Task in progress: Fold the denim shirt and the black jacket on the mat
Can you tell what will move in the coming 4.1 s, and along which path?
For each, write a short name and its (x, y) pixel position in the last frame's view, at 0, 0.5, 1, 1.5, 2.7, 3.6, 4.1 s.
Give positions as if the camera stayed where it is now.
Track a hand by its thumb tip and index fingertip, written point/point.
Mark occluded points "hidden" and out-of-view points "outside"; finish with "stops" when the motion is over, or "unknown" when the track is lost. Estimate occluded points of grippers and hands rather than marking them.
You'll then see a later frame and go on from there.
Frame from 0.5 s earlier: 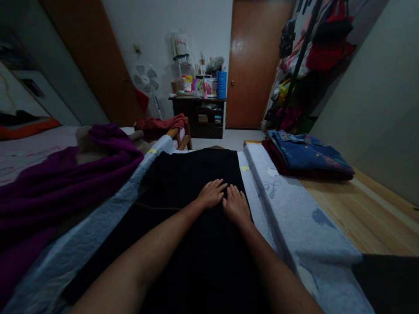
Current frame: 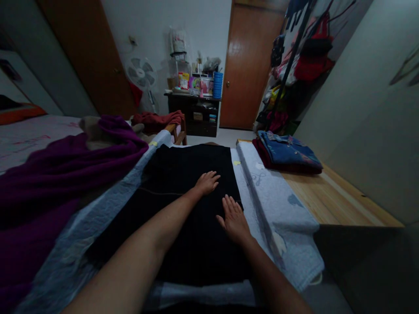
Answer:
black jacket: (187, 208) (183, 205) (185, 204) (185, 205) (185, 205) (187, 201) (188, 196)
left hand: (217, 183)/(220, 176) (212, 225)/(217, 208) stops
right hand: (218, 215)/(222, 198) (221, 216)/(223, 201) (221, 221)/(220, 210) (215, 234)/(220, 215) (208, 228)/(207, 212) (199, 182)/(199, 175) (201, 184)/(199, 178)

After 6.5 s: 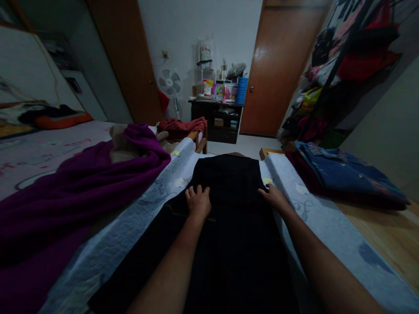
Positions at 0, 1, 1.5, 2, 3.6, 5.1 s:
black jacket: (219, 222) (228, 243) (239, 238) (240, 238) (243, 237) (234, 240)
left hand: (206, 198)/(208, 189) (176, 227)/(185, 210) (213, 237)/(214, 219) (210, 229)/(214, 210) (224, 231)/(225, 209) (196, 227)/(195, 217)
right hand: (259, 190)/(263, 189) (296, 183)/(299, 181) (314, 191)/(312, 191) (298, 200)/(300, 189) (281, 181)/(281, 178) (224, 248)/(221, 225)

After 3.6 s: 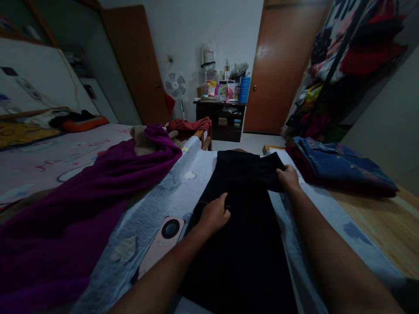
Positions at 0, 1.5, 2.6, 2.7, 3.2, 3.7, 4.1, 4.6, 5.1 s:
black jacket: (244, 216) (236, 219) (239, 222) (239, 223) (235, 222) (236, 221) (237, 220) stops
left hand: (227, 209)/(228, 194) (204, 208)/(203, 202) (229, 238)/(226, 217) (229, 238)/(226, 217) (226, 247)/(226, 225) (197, 229)/(201, 218) (213, 248)/(216, 230) (211, 252)/(211, 234) (224, 227)/(222, 210)
right hand: (277, 171)/(278, 169) (228, 223)/(225, 206) (245, 251)/(243, 232) (241, 252)/(238, 240) (235, 230)/(228, 220) (228, 219)/(234, 210) (235, 213)/(237, 200) (236, 221)/(235, 204) (232, 226)/(232, 208)

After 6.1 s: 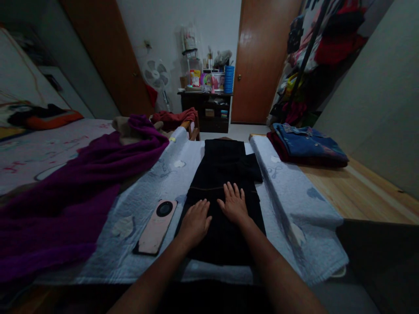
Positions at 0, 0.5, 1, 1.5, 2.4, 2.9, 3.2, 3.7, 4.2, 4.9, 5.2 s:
black jacket: (224, 194) (224, 195) (225, 194) (226, 191) (225, 187) (227, 184) (225, 182) stops
left hand: (209, 216)/(210, 204) (218, 188)/(215, 178) (216, 168)/(216, 163) (219, 169)/(210, 159) (213, 168)/(210, 164) (207, 154)/(203, 151) (207, 152)/(204, 153) (207, 152)/(205, 153) (206, 150)/(202, 150) (213, 154)/(211, 150) (215, 155)/(211, 151)

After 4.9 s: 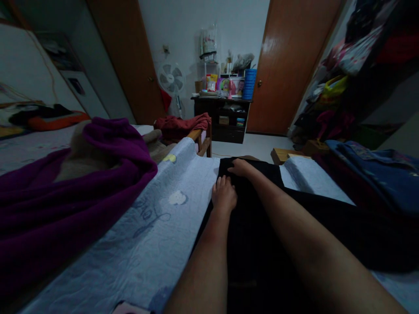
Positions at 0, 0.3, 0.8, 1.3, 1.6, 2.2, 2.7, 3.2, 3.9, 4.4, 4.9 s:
black jacket: (251, 240) (251, 241) (251, 243) (252, 242) (253, 244) (253, 244) (254, 243) (254, 244) (257, 247) (258, 251) (262, 254)
left hand: (232, 186)/(230, 177) (235, 188)/(229, 179) (239, 190)/(229, 180) (239, 192)/(230, 180) (236, 192)/(230, 180) (240, 190)/(239, 177) (246, 189)/(238, 180) (254, 191)/(247, 181) (260, 200)/(249, 180) (251, 185)/(249, 180) (266, 199)/(254, 182)
right hand: (229, 168)/(232, 167) (232, 170)/(234, 169) (227, 172)/(226, 164) (234, 175)/(231, 165) (235, 186)/(231, 177) (257, 178)/(254, 178) (263, 184)/(265, 185) (272, 193)/(273, 193) (274, 197)/(278, 202) (309, 209)/(315, 208) (349, 226)/(365, 239)

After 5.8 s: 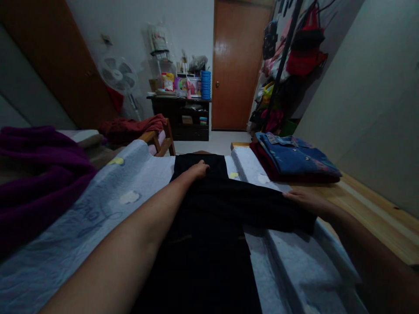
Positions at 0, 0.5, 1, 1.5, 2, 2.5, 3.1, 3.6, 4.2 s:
black jacket: (206, 225) (206, 224) (203, 232) (201, 240) (201, 241) (201, 242) (201, 237) (199, 229) (201, 225)
left hand: (205, 174)/(209, 171) (205, 169)/(205, 168) (215, 202)/(211, 186) (276, 248)/(285, 239) (282, 244)/(284, 241) (273, 250)/(278, 244) (200, 206)/(199, 194) (199, 187)/(200, 179) (201, 174)/(197, 165)
right hand: (282, 193)/(282, 200) (287, 218)/(281, 208) (288, 206)/(287, 208) (281, 196)/(286, 209) (279, 197)/(282, 207) (278, 201)/(280, 197) (208, 207)/(214, 193) (205, 195)/(210, 184) (206, 196)/(215, 185)

